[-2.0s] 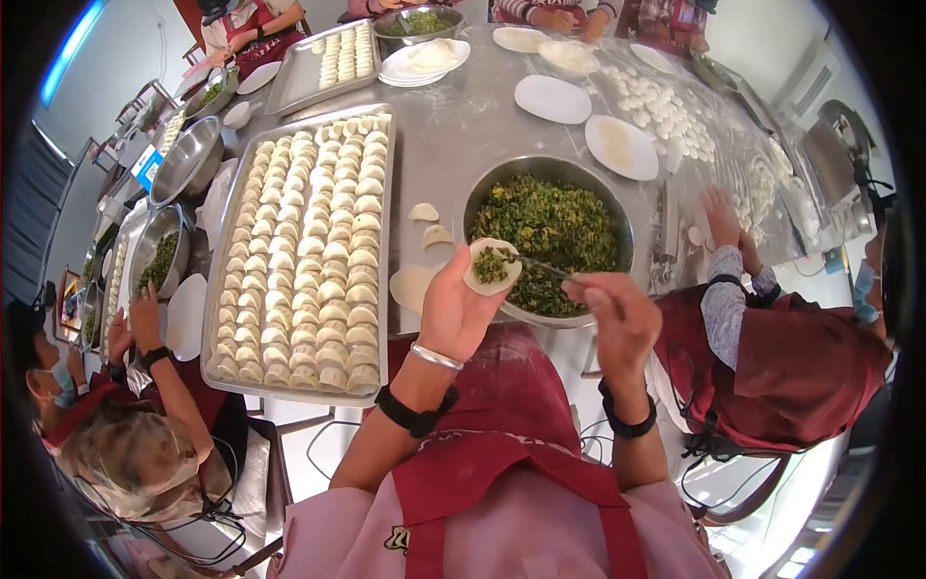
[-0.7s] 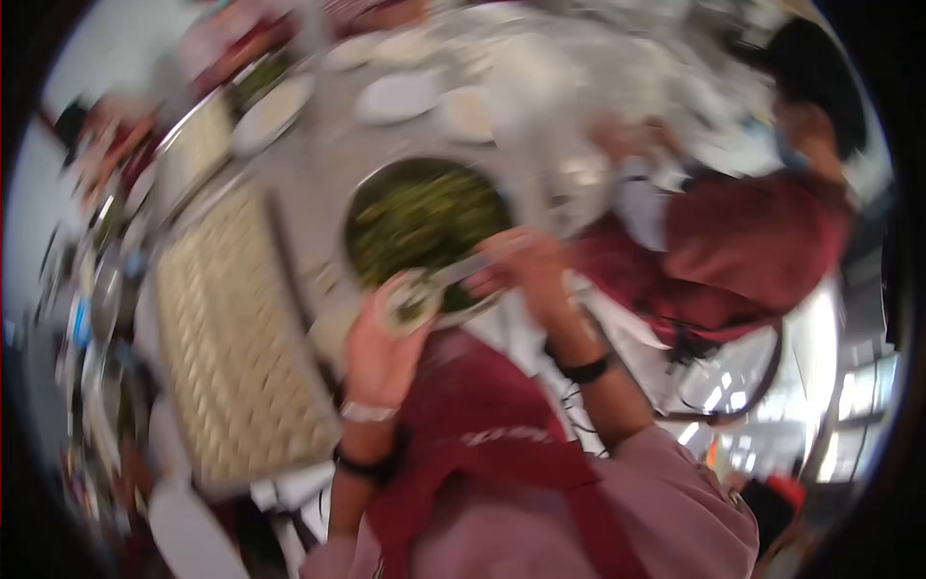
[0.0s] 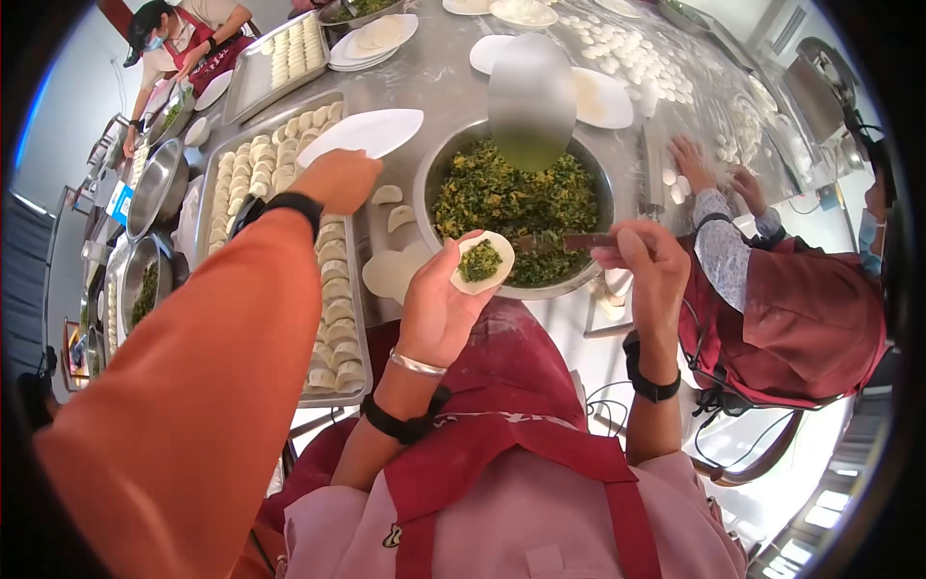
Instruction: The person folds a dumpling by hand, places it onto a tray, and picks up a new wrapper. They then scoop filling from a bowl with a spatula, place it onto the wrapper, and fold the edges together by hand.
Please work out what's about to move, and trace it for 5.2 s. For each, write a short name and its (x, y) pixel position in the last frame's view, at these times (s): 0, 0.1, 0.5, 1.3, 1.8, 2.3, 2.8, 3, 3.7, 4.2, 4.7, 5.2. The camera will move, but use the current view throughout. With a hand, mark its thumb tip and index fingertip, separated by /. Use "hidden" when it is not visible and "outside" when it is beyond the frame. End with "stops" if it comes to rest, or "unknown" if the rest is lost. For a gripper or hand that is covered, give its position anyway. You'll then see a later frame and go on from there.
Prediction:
dumpling wrapper with green filling: (482, 262) (488, 262) (512, 267) (526, 280) (513, 268) (516, 245) (518, 257) (518, 256) (519, 268) (520, 277) (527, 283) (534, 274)
flat metal spatula: (570, 242) (586, 263) hidden hidden hidden hidden hidden hidden hidden hidden hidden hidden
left hand: (447, 239)/(482, 230) (455, 242)/(486, 231) (486, 253)/(510, 235) (510, 262)/(535, 244) (529, 274)/(530, 239) (493, 259)/(495, 224) (504, 268)/(506, 233) (502, 268)/(503, 233) (513, 279)/(515, 247) (520, 286)/(520, 249) (537, 288)/(532, 238) (540, 290)/(533, 239)
right hand: (626, 230)/(616, 229) (606, 256)/(603, 250) (549, 311)/(548, 282) (539, 269)/(542, 258) (532, 261)/(534, 245) (533, 270)/(543, 231) (532, 262)/(537, 246) (529, 267)/(538, 224) (529, 275)/(532, 255) (525, 285)/(529, 268) (545, 282)/(543, 256) (544, 280)/(552, 259)

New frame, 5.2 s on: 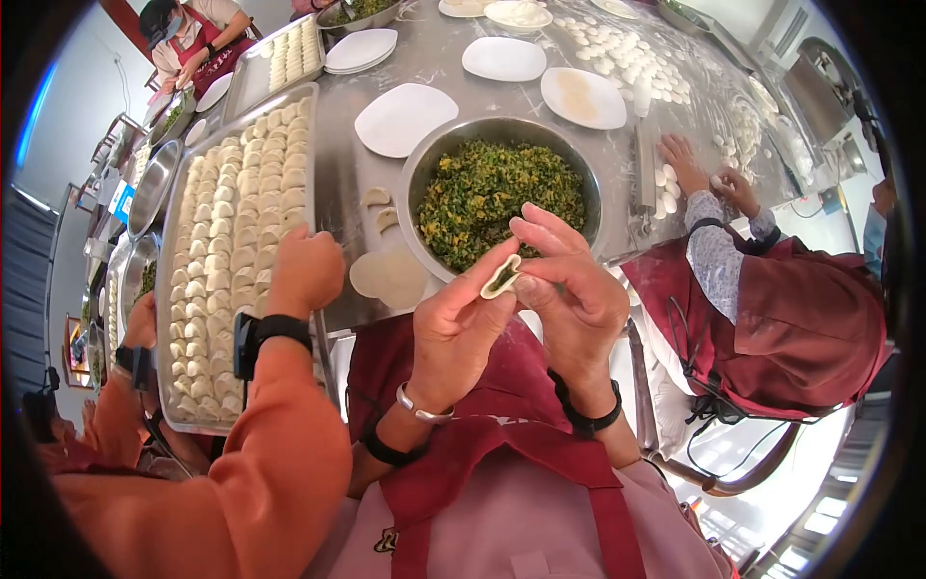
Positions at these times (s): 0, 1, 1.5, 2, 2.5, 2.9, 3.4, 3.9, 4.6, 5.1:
dumpling wrapper with green filling: (502, 276) (500, 304) (461, 297) (431, 320) (420, 307) (427, 301) (428, 298) (429, 300) (429, 318) (430, 338)
left hand: (507, 294)/(503, 241) (506, 317)/(498, 254) (462, 302)/(450, 246) (437, 318)/(439, 263) (440, 309)/(436, 268) (432, 302)/(437, 259) (410, 301)/(435, 257) (413, 307)/(435, 254) (384, 305)/(454, 274) (396, 309)/(463, 289)
right hand: (512, 283)/(518, 261) (491, 310)/(491, 291) (454, 292)/(453, 275) (410, 322)/(406, 291) (419, 320)/(413, 285) (428, 309)/(422, 265) (411, 309)/(419, 240) (440, 291)/(443, 275) (438, 321)/(433, 296) (435, 337)/(430, 324)

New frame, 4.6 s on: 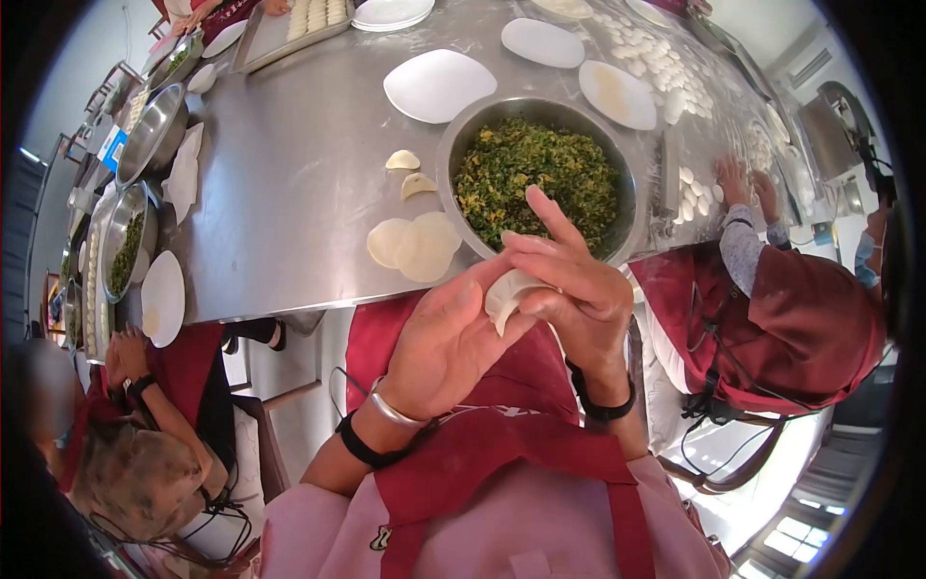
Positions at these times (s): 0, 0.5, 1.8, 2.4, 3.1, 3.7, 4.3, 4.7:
dumpling wrapper with green filling: (506, 297) (506, 320) (494, 322) (478, 299) (468, 313) (383, 241) (417, 135) (414, 136)
left hand: (469, 279)/(529, 251) (481, 284)/(541, 268) (498, 322)/(507, 298) (492, 310)/(489, 266) (439, 280)/(488, 257) (382, 246)/(388, 221) (412, 132)/(418, 122) (386, 150)/(387, 137)
right hand: (513, 301)/(512, 273) (512, 317)/(510, 303) (487, 312)/(487, 301) (473, 304)/(474, 262) (467, 303)/(467, 248) (496, 347)/(493, 316) (521, 332)/(519, 313) (513, 327)/(512, 310)

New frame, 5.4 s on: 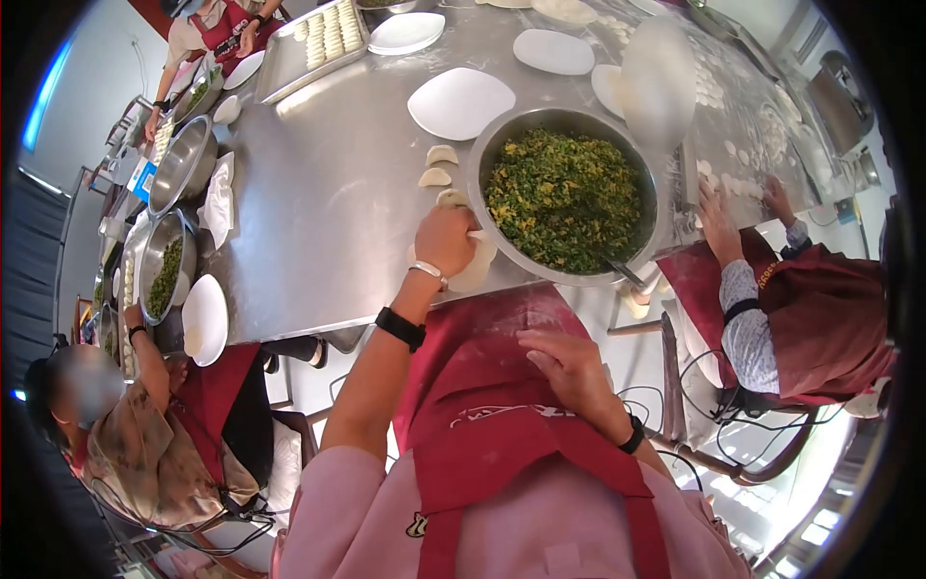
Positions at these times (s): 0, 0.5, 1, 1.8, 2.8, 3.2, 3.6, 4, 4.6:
flat metal spatula: (625, 272) (625, 272) (621, 265) (643, 219) (583, 211) (572, 207) (573, 197) (586, 203) (582, 230)
round dumpling wrapper: (472, 256) (427, 276) (462, 309) (441, 301) (475, 246) (464, 221) (526, 192) (522, 209) (531, 232)
left hand: (467, 239)/(470, 231) (405, 280)/(410, 277) (450, 306)/(458, 267) (440, 298)/(445, 284) (463, 237)/(481, 223) (447, 207)/(466, 196) (496, 166)/(525, 163) (487, 185)/(518, 173) (490, 201)/(534, 196)
right hand: (530, 358)/(527, 342) (605, 324)/(605, 311) (615, 286)/(630, 258) (654, 217)/(656, 213) (597, 197)/(592, 199) (604, 196)/(595, 199) (599, 212)/(601, 198) (620, 215)/(617, 203) (622, 215)/(610, 213)

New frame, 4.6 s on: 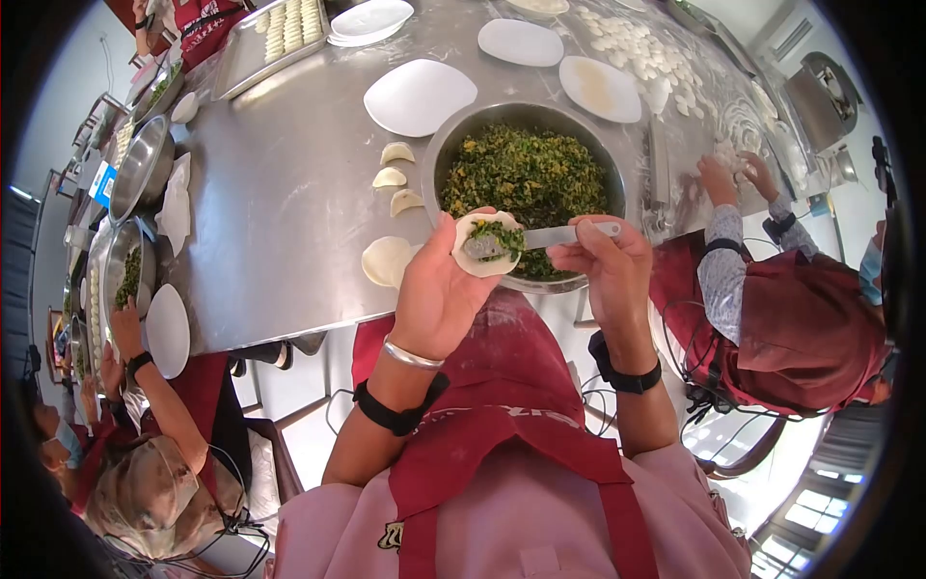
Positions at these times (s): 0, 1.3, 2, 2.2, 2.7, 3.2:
flat metal spatula: (544, 237) (589, 241) (555, 251) (593, 253) hidden hidden
round dumpling wrapper: (488, 243) (492, 238) (502, 236) (484, 232) (510, 259) (523, 283)
left hand: (442, 211)/(491, 205) (446, 210)/(492, 205) (429, 211)/(503, 199) (414, 210)/(487, 198) (453, 226)/(519, 223) (543, 302)/(535, 250)
right hand: (588, 223)/(574, 220) (641, 241)/(629, 233) (608, 256)/(595, 249) (641, 259)/(629, 254) (579, 313)/(585, 270) (540, 288)/(546, 271)

